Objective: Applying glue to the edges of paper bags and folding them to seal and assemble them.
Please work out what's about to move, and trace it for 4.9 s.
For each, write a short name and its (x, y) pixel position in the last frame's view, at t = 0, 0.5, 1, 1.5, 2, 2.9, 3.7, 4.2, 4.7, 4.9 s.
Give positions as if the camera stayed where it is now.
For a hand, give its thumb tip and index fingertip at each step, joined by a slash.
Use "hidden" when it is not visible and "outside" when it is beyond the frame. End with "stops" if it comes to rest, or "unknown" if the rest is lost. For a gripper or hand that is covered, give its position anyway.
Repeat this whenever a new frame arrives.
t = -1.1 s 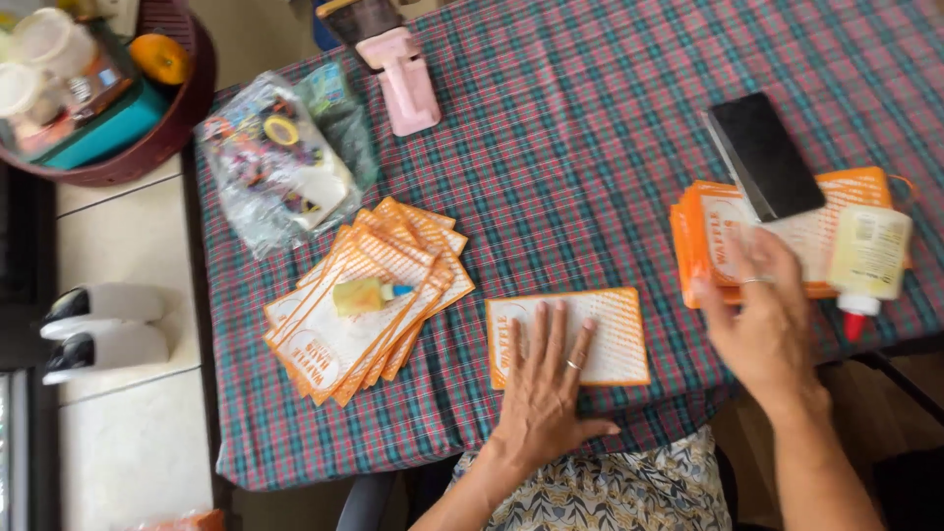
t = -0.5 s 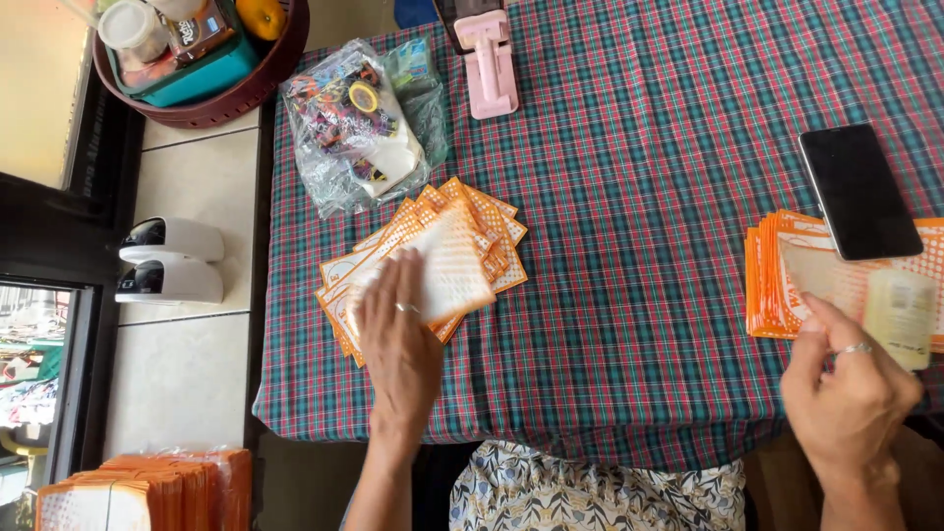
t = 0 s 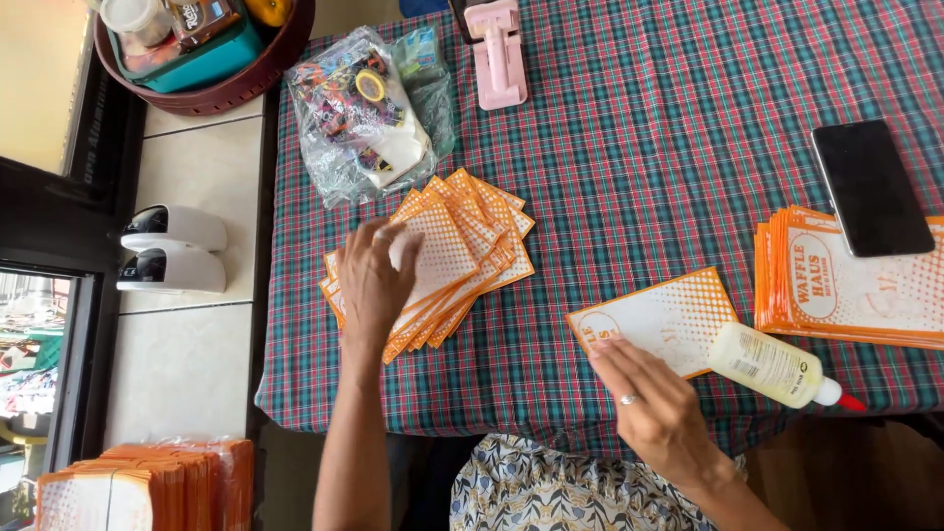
orange and white paper bag: (413, 268) (409, 275) (410, 296) (426, 289) stops
orange and white paper bag: (658, 327) (651, 334) (651, 334) (651, 334) (651, 334) (653, 332) (655, 335) (643, 337) (631, 314) (625, 312)
large glue bottle with red tip: (774, 367) (764, 361) (768, 370) (910, 318) (876, 300) stops
small glue bottle with blue cap: hidden hidden (427, 254) (414, 247) (380, 235) (430, 272) stops
left hand: (424, 243)/(403, 229) (435, 268)/(409, 231) (430, 282)/(417, 258) (435, 257)/(421, 239) (445, 236)/(400, 202) (651, 400)/(643, 356) (633, 385)/(627, 374) (600, 289)/(599, 295) (647, 356)/(663, 331) (645, 348)/(636, 360)
right hand: (615, 371)/(593, 356) (712, 371)/(724, 338) (753, 397)/(783, 331) (865, 333)/(943, 305) (752, 332)/(768, 299) (752, 362)/(742, 326) (798, 373)/(768, 343) (719, 371)/(676, 333) (750, 353)/(723, 322) (863, 319)/(898, 283)

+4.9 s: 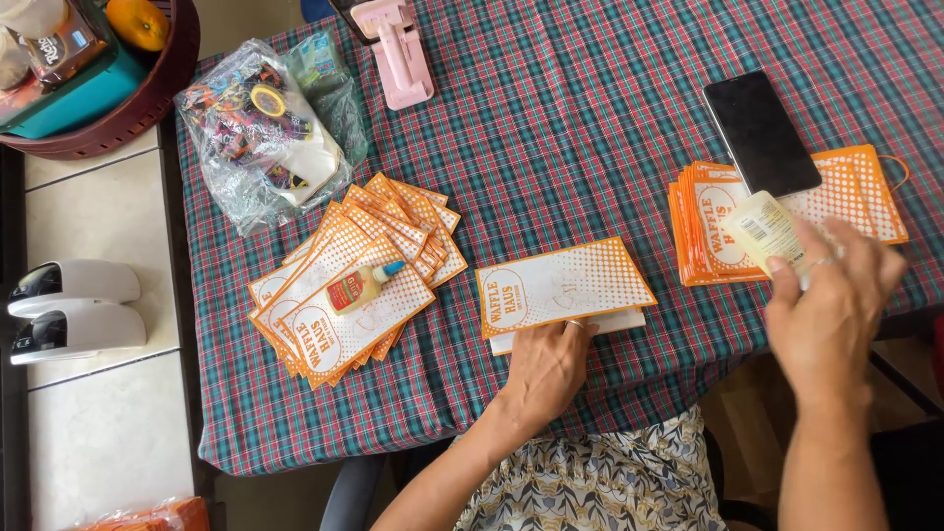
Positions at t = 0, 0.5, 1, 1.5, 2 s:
large glue bottle with red tip: (777, 240) (799, 263) (702, 270) (695, 245) (722, 310)
left hand: (585, 324)/(578, 337) (603, 304)/(586, 259) (616, 314)/(587, 251) stops
right hand: (772, 262)/(795, 223) (756, 283)/(795, 253) (682, 283)/(707, 261) (673, 255)/(698, 239) (701, 324)/(722, 302)

